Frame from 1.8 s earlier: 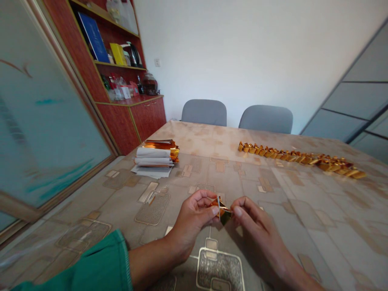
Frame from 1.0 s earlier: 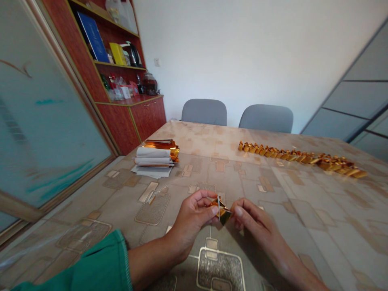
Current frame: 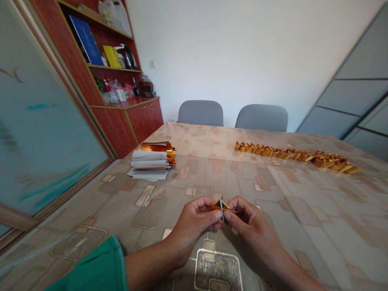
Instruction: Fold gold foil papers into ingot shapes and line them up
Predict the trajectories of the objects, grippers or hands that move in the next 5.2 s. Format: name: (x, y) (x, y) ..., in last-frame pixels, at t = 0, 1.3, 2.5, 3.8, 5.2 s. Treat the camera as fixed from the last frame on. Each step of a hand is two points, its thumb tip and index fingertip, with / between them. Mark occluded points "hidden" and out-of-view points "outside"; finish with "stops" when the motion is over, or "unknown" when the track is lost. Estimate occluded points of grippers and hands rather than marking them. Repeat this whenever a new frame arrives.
gold foil paper ingot: (222, 209) (223, 207) (221, 210) (226, 213) (228, 218)
left hand: (227, 212)/(218, 211) (225, 208)/(217, 208) (224, 210)/(214, 209) (224, 207)/(219, 211) (232, 222)/(225, 220)

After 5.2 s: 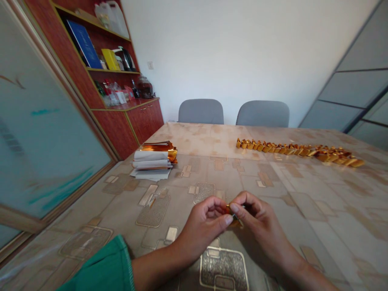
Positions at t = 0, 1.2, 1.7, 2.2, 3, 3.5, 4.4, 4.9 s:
gold foil paper ingot: (231, 214) (230, 212) (229, 207) (222, 205) (224, 205) (228, 201) (230, 210) (237, 224)
left hand: (235, 218)/(228, 216) (227, 214)/(223, 219) (228, 212)/(219, 214) (226, 207)/(216, 210) (227, 205)/(220, 207) (225, 202)/(218, 206) (229, 208)/(222, 212) (235, 222)/(224, 221)
right hand: (230, 204)/(233, 215) (231, 206)/(234, 214) (231, 208)/(229, 208) (228, 212)/(231, 213) (227, 212)/(225, 208) (226, 208)/(230, 213) (244, 204)/(229, 214) (234, 212)/(232, 228)

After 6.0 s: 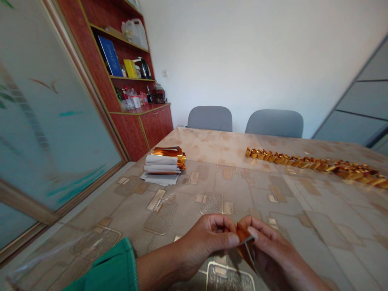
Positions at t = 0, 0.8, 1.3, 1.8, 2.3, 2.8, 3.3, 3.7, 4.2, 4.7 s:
gold foil paper ingot: (245, 243) (246, 249) (245, 247) (239, 247) (243, 250) (241, 253) (238, 249) (234, 246) (233, 234) (234, 241)
left hand: (244, 241)/(233, 240) (242, 245)/(238, 243) (242, 243)/(235, 245) (237, 239)/(236, 226) (237, 240)/(244, 238) (234, 238)/(234, 231) (243, 241)/(235, 228) (241, 235)/(233, 227) (236, 227)/(232, 223) (238, 234)/(241, 236)
right hand: (249, 228)/(243, 238) (249, 236)/(246, 250) (248, 235)/(245, 247) (247, 232)/(236, 238) (247, 231)/(241, 242) (245, 231)/(242, 247) (241, 228)/(251, 254) (240, 230)/(247, 251) (239, 232)/(237, 242) (242, 242)/(244, 239)

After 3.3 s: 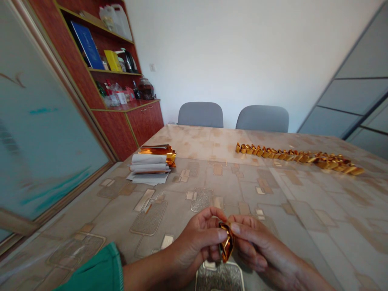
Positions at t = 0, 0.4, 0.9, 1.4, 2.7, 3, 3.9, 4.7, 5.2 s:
gold foil paper ingot: (226, 242) (222, 240) (222, 228) (222, 235) (228, 238) (226, 245) (224, 242) (222, 243) (228, 214)
left hand: (230, 234)/(224, 222) (228, 228)/(222, 221) (224, 221)/(221, 218) (225, 228)/(229, 230) (223, 258)/(232, 219) (222, 261)/(231, 227) (224, 236)/(226, 223) (226, 235)/(232, 230) (225, 223)/(218, 213)
right hand: (229, 222)/(239, 245) (228, 224)/(234, 243) (227, 226)/(225, 236) (229, 235)/(232, 232) (227, 244)/(234, 233) (224, 251)/(233, 238) (231, 238)/(225, 233) (227, 242)/(217, 234) (234, 217)/(233, 217)

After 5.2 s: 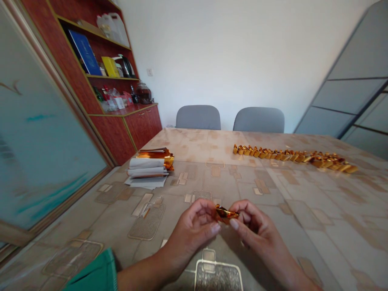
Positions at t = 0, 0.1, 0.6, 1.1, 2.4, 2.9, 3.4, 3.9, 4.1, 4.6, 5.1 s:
gold foil paper ingot: (225, 215) (223, 218) (221, 220) (225, 241) (222, 249) (229, 249) (225, 244) (222, 242) (221, 244) (220, 241) (224, 222)
left hand: (222, 225)/(216, 215) (221, 220)/(215, 217) (219, 218)/(213, 212) (222, 230)/(224, 221) (219, 237)/(223, 217) (220, 237)/(223, 225) (223, 242)/(224, 224) (227, 236)/(222, 227) (228, 249)/(222, 227) (225, 240)/(223, 225) (221, 226)/(222, 207)
right hand: (231, 219)/(231, 218) (227, 222)/(229, 223) (218, 228)/(227, 230) (227, 225)/(222, 230) (230, 247)/(224, 250) (234, 237)/(231, 245) (230, 233)/(232, 248) (227, 229)/(229, 248) (226, 231)/(234, 252) (225, 230)/(241, 255) (233, 219)/(241, 236)

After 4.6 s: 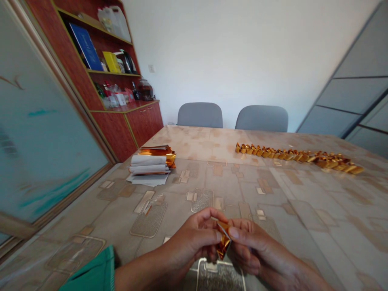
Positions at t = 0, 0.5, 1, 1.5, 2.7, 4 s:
gold foil paper ingot: (223, 240) (228, 222) (225, 218) (226, 220) (229, 234) (267, 189)
left hand: (228, 239)/(226, 225) (224, 226)/(225, 206) (226, 229)/(225, 211) (226, 231)/(223, 219) (228, 229)/(229, 225) (219, 218)/(215, 212)
right hand: (229, 230)/(245, 255) (237, 219)/(245, 236) (232, 227)/(225, 233) (227, 231)/(225, 220) (228, 226)/(232, 232) (271, 195)/(267, 194)

